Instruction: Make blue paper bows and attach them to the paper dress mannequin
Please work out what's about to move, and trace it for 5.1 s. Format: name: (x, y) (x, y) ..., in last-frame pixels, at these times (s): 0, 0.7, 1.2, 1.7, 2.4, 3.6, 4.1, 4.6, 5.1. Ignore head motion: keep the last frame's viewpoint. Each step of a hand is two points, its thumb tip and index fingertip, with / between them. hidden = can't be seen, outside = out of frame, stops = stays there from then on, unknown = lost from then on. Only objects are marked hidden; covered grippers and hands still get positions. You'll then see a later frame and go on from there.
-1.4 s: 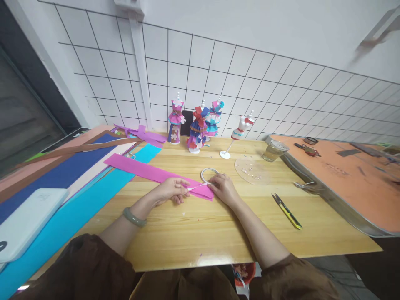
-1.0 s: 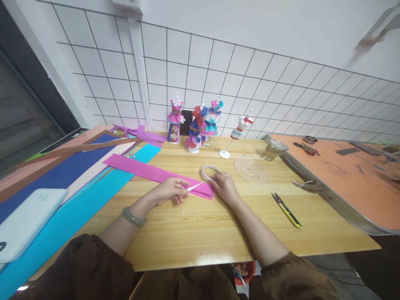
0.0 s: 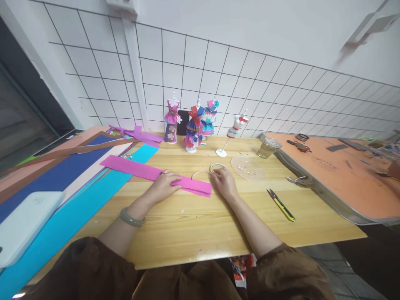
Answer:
left hand: (181, 186)/(184, 179) (183, 188)/(183, 188) (182, 189)/(185, 180) stops
right hand: (213, 175)/(213, 173) (205, 184)/(205, 184) (205, 185)/(204, 178) (206, 183)/(204, 179) stops

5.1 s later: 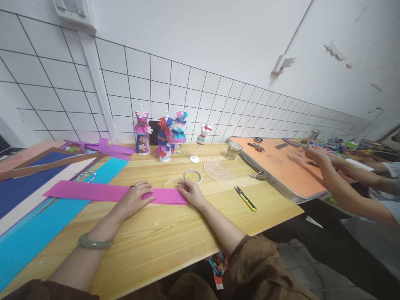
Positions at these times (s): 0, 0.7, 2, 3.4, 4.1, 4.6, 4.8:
pink crepe paper strip: (114, 193) (114, 193) (114, 193) (114, 193) (134, 182) stops
left hand: (155, 198)/(155, 192) (154, 197)/(154, 192) (154, 197)/(154, 190) (153, 192)/(155, 188) (167, 209)/(171, 196) (148, 182)/(157, 180) (139, 177)/(147, 176)
right hand: (179, 189)/(178, 184) (179, 189)/(177, 184) (180, 189)/(177, 183) (181, 187)/(179, 182) (184, 180)/(184, 175) (181, 188)/(180, 181) (178, 193)/(176, 185)

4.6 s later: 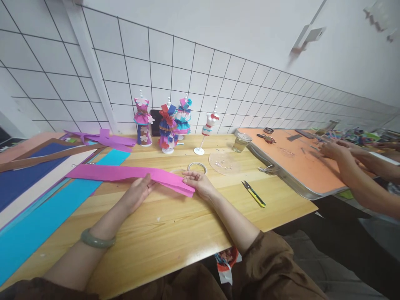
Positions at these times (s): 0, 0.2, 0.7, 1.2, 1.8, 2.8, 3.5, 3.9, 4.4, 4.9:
pink crepe paper strip: (134, 172) (134, 173) (136, 175) (132, 179) (131, 181) (129, 179) (127, 180) (126, 179) (129, 180) (139, 180)
left hand: (150, 175)/(159, 173) (140, 170)/(149, 169) (140, 172)/(140, 167) (132, 170)/(133, 166) (130, 169)/(131, 167) (123, 168)/(117, 166) (123, 168)/(113, 163) (123, 168)/(113, 163) (123, 168)/(117, 164) (135, 173)/(129, 167)
right hand: (185, 182)/(184, 174) (182, 187)/(179, 179) (180, 191)/(177, 185) (181, 193)/(176, 189) (178, 193)/(174, 192) (182, 188)/(181, 191) (183, 188)/(182, 191) (182, 188)/(182, 191) (185, 186)/(183, 189) (186, 186)/(184, 186)

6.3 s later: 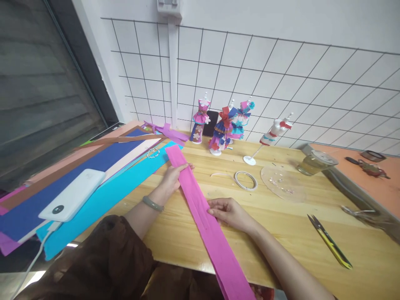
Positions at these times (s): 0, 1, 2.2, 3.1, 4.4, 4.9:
pink crepe paper strip: (200, 208) (204, 207) (195, 179) (194, 174) (191, 167) (191, 167)
left hand: (189, 164)/(190, 163) (196, 170)/(196, 167) (187, 162)/(185, 158) (194, 167)/(194, 164) (199, 173)/(201, 173) (198, 173)/(199, 173)
right hand: (210, 211)/(204, 208) (214, 209)/(214, 214) (220, 203)/(217, 200) (220, 199)/(219, 198) (218, 197)/(217, 193) (219, 197)/(218, 193)

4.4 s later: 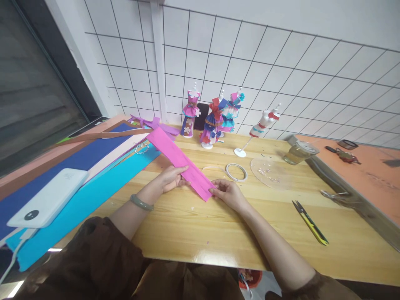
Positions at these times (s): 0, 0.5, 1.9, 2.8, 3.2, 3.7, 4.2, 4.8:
pink crepe paper strip: (181, 162) (181, 162) (182, 162) (185, 167) (184, 171) (185, 172) (181, 164) (181, 164)
left hand: (190, 168)/(192, 167) (189, 167)/(191, 167) (188, 171)/(188, 167) (189, 166)/(193, 166) (179, 157)/(185, 157) (160, 145)/(161, 143) (168, 153)/(171, 151) (177, 161)/(180, 158)
right hand: (210, 190)/(209, 187) (211, 191)/(209, 186) (210, 190)/(210, 191) (210, 189)/(208, 193) (212, 193)/(214, 199) (224, 209)/(223, 210) (214, 188)/(212, 190) (212, 188)/(209, 190)

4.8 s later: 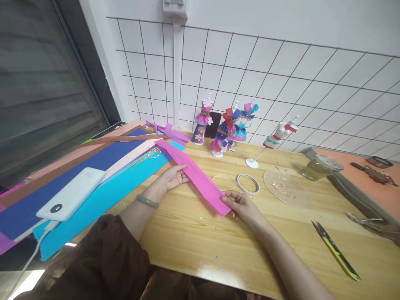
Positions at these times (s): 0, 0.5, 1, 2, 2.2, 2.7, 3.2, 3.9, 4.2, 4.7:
left hand: (188, 167)/(191, 165) (194, 172)/(196, 170) (199, 176)/(201, 175) (189, 166)/(195, 166) (189, 165)/(195, 165) (196, 172)/(199, 170) (199, 174)/(202, 173) (202, 178)/(205, 176) (202, 177)/(205, 176) (199, 172)/(201, 170)
right hand: (223, 198)/(219, 200) (223, 199)/(219, 200) (219, 201)/(217, 206) (219, 206)/(218, 206) (223, 201)/(221, 200) (228, 193)/(226, 194) (225, 198)/(224, 191) (226, 195)/(226, 192) (229, 191)/(226, 193) (232, 188)/(228, 191)

